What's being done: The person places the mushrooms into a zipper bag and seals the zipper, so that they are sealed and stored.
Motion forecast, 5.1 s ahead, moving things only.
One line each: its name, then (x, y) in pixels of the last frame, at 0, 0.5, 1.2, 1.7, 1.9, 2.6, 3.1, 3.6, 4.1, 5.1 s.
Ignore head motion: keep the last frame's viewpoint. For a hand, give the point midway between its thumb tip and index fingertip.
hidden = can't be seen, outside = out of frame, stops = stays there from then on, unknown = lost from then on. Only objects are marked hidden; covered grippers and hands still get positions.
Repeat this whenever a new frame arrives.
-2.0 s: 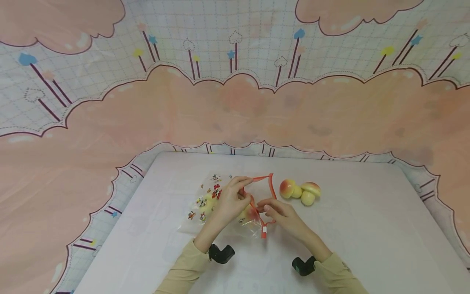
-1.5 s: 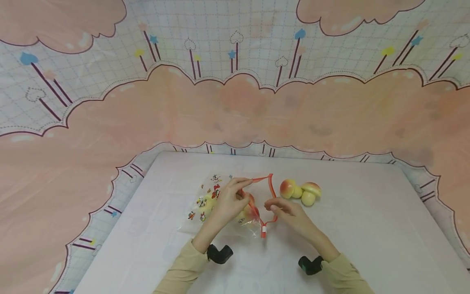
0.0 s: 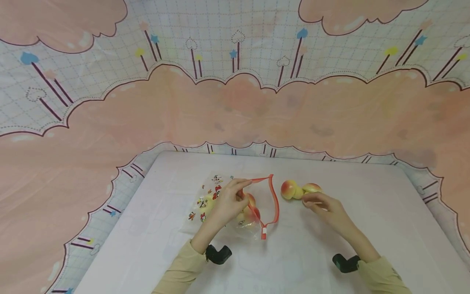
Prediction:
right hand: (300, 201) (305, 197) (314, 189) (315, 186) (314, 184) (311, 186) stops

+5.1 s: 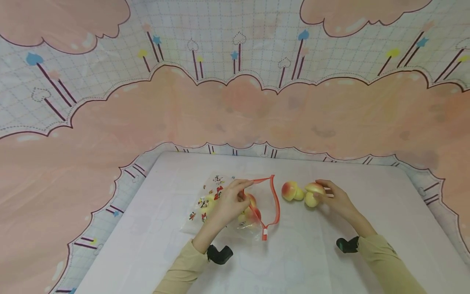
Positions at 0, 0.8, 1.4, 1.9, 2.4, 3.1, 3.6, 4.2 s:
yellow toy mushroom with reddish cap: (314, 194) (311, 192) (306, 191) (300, 194) (292, 196) (281, 204) (274, 209) (268, 215)
right hand: (310, 186) (307, 184) (303, 184) (296, 186) (289, 190) (276, 197) (268, 204) (266, 206)

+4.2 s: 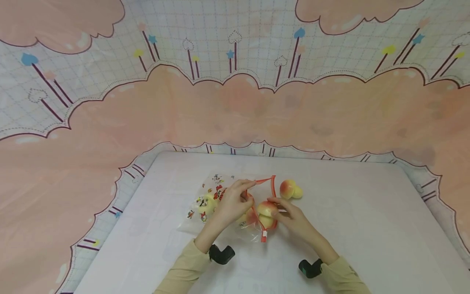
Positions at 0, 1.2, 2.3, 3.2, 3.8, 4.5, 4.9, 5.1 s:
yellow toy mushroom with reddish cap: (266, 215) (248, 219) (244, 221) stops
right hand: (264, 205) (255, 210) (268, 207) (287, 202) (292, 192) (289, 188) stops

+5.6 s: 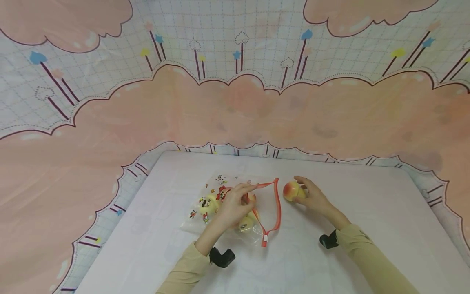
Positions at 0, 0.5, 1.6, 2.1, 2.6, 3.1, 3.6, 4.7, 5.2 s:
yellow toy mushroom with reddish cap: (294, 192) (293, 192) (294, 192) (295, 193) (295, 195) (297, 195) (298, 197) (286, 202) (277, 205)
right hand: (289, 188) (287, 189) (287, 190) (289, 191) (290, 193) (293, 194) (294, 196) (281, 201) (271, 203)

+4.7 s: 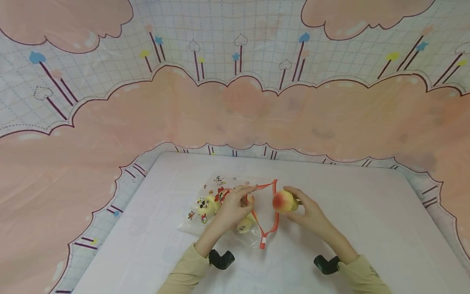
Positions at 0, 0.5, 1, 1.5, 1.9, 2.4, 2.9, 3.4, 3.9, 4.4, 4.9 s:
yellow toy mushroom with reddish cap: (284, 202) (276, 205) (268, 207) (264, 209) (263, 209) (263, 214) (260, 210) (258, 206) (258, 203) stops
right hand: (279, 201) (269, 203) (262, 205) (258, 207) (259, 208) (259, 211) (262, 218) (259, 213) (259, 210) (259, 210) (264, 209)

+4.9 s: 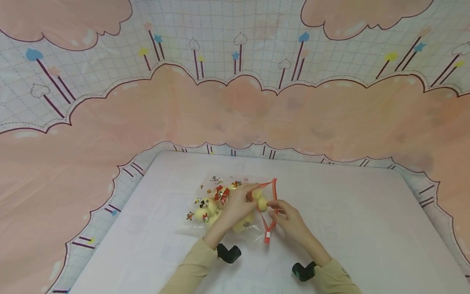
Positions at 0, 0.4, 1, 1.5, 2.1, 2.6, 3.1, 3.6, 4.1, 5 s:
left hand: (253, 193) (256, 191) (257, 192) (254, 196) (253, 206) (258, 224) (262, 240) (268, 256) (268, 251) (268, 247)
right hand: (263, 208) (266, 208) (272, 210) (272, 214) (275, 219) (275, 226) (272, 235) (270, 239) (267, 240) (266, 242)

